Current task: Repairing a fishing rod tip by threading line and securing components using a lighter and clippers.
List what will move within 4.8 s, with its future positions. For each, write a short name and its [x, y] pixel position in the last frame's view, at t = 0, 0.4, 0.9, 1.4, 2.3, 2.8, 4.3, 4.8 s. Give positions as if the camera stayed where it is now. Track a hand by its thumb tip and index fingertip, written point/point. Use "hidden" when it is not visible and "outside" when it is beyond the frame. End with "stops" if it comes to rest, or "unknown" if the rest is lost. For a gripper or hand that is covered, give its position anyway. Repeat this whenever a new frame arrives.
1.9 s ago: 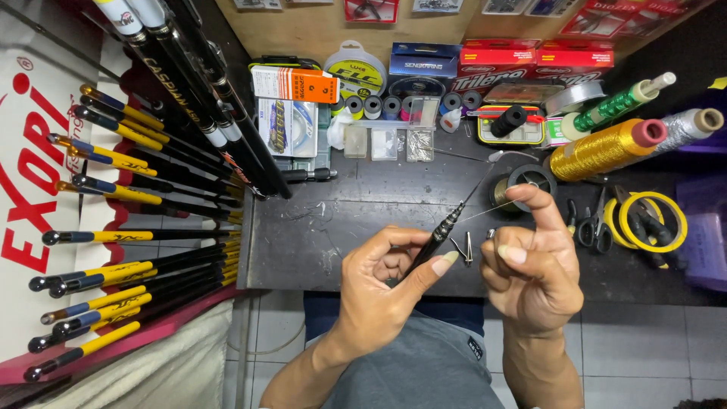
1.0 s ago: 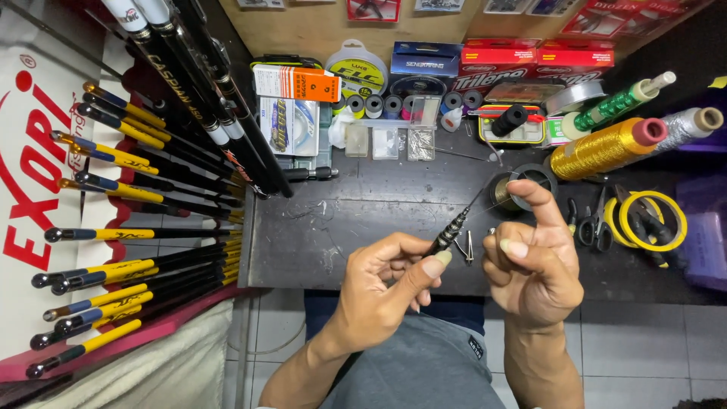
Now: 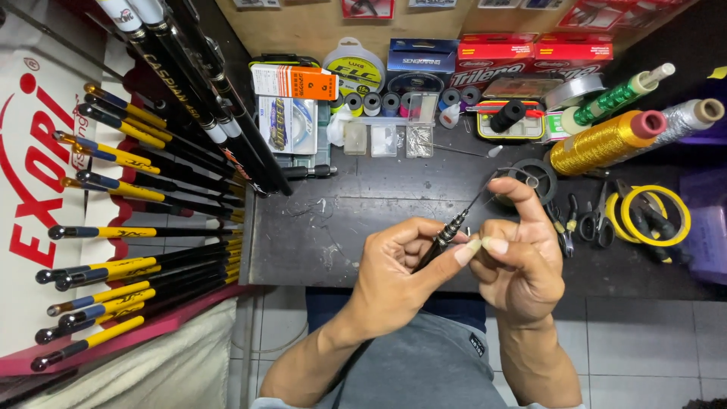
black telescopic fishing rod: [438, 244] [438, 242] [421, 232] [416, 223] [424, 230] [424, 230] [395, 224] [388, 220]
silver nail clippers: [468, 232] [468, 232] [468, 232] [467, 229] [467, 214] [465, 217] [517, 209] [458, 251]
thin strand of fishing line: [482, 210] [475, 233] hidden hidden hidden hidden hidden hidden
left hand: [466, 255]/[461, 242] [471, 241]/[469, 235] [450, 227]/[451, 225] [440, 220]/[441, 218] [445, 224]/[447, 222] [446, 227]/[448, 217] [420, 217]/[418, 224] [411, 213]/[415, 213]
right hand: [497, 242]/[493, 188] [486, 238]/[489, 179] [493, 210]/[499, 196] [468, 249]/[470, 247] [477, 257]/[522, 234] [470, 261]/[516, 238] [526, 229]/[556, 204] [454, 235]/[463, 224]

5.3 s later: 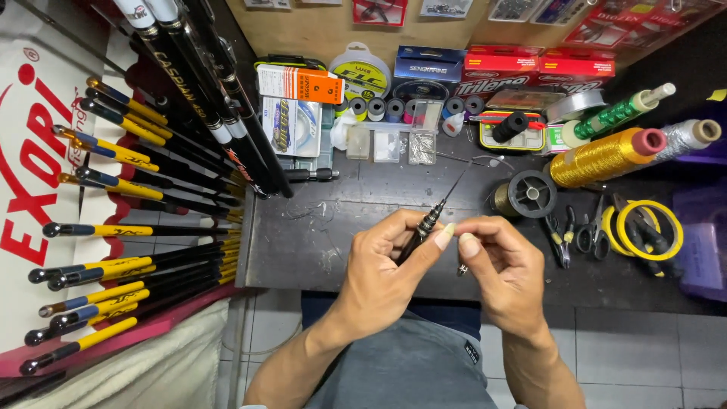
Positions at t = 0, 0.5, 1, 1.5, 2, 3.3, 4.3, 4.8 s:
black telescopic fishing rod: [418, 236] [427, 244] [432, 240] [432, 246] [433, 247] [441, 248] [444, 248] [445, 252]
thin strand of fishing line: [456, 233] [478, 239] [481, 235] [482, 236] [481, 238] stops
left hand: [446, 234]/[447, 234] [463, 266]/[425, 245] [448, 257]/[433, 255] [461, 263]/[449, 235] [467, 253]/[459, 250] [457, 269]/[436, 266] [449, 269]/[442, 261] [456, 273]/[438, 265]
right hand: [467, 236]/[455, 224] [511, 251]/[513, 254] [522, 246]/[519, 247] [521, 244]/[517, 246] [517, 244]/[515, 248] [523, 244]/[520, 247] [515, 244]/[512, 248] [511, 245]/[508, 247]

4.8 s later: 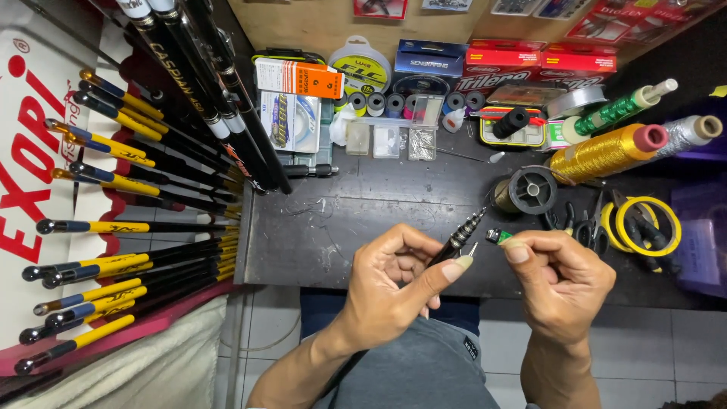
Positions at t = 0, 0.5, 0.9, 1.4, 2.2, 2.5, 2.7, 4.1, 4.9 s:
black telescopic fishing rod: [449, 249] [447, 252] [449, 252] [450, 253] [454, 255] [457, 253] [453, 261] [453, 265] [447, 253]
thin strand of fishing line: [485, 240] [485, 239] [486, 240] [485, 243] [485, 246] [482, 247] [481, 249] [477, 257] [473, 245]
left hand: [460, 270]/[441, 262] [467, 272]/[446, 255] [465, 271]/[440, 254] [462, 272]/[438, 262] [460, 276]/[456, 239] [451, 272]/[460, 238] [469, 284]/[455, 251] [473, 282]/[466, 254] [471, 258]/[465, 248]
right hand: [514, 242]/[511, 244] [513, 242]/[511, 244] [514, 243]/[512, 245] [514, 247]/[512, 250] [511, 249]/[509, 251] [504, 252]/[502, 253] [502, 251]/[499, 255] [489, 259]/[485, 256] [481, 247]/[474, 247]

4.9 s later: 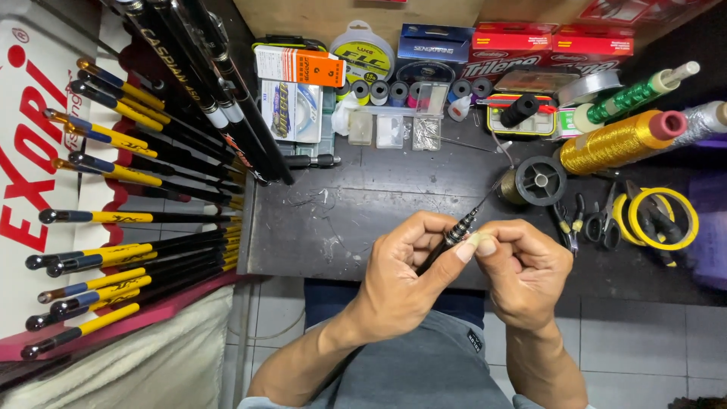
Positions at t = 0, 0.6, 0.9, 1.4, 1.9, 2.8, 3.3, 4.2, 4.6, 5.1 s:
black telescopic fishing rod: [445, 244] [417, 225] [372, 208] [346, 197] [350, 187] [351, 189] [384, 206] [405, 227] [383, 223] [375, 222]
thin strand of fishing line: [474, 236] [448, 218] [427, 160] hidden hidden hidden [458, 200] [461, 245] hidden hidden
left hand: [470, 249]/[465, 239] [438, 228]/[437, 222] [392, 209]/[392, 202] [365, 195]/[366, 189] [364, 190]/[364, 187] [365, 191]/[367, 189] [404, 203]/[402, 198] [425, 226]/[419, 216] [401, 221]/[398, 209] [393, 220]/[391, 217]
right hand: [482, 238]/[475, 238] [461, 224]/[453, 230] [430, 164]/[430, 173] [351, 158]/[374, 162] [388, 158]/[395, 165] [395, 157]/[401, 166] [458, 217]/[462, 219] [467, 253]/[473, 253] [448, 169]/[447, 176] [388, 158]/[396, 165]

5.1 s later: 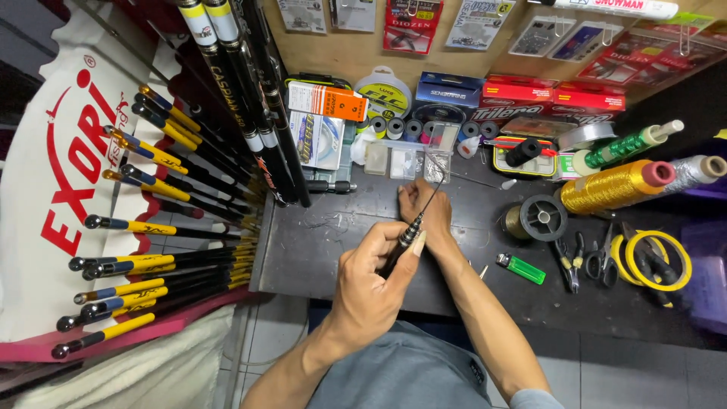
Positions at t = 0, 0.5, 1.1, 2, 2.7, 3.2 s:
black telescopic fishing rod: [401, 247] [404, 247] [415, 244] [416, 245] [417, 257] [420, 255]
left hand: [419, 245]/[415, 242] [423, 247]/[418, 244] [433, 243]/[429, 237] [436, 248]/[430, 241] [439, 258]/[432, 253] [441, 255]/[434, 254]
right hand: [402, 189]/[408, 196] [408, 196]/[416, 208] [436, 228]/[442, 243] [440, 254]/[445, 269] [438, 264]/[442, 275] [444, 265]/[449, 280]

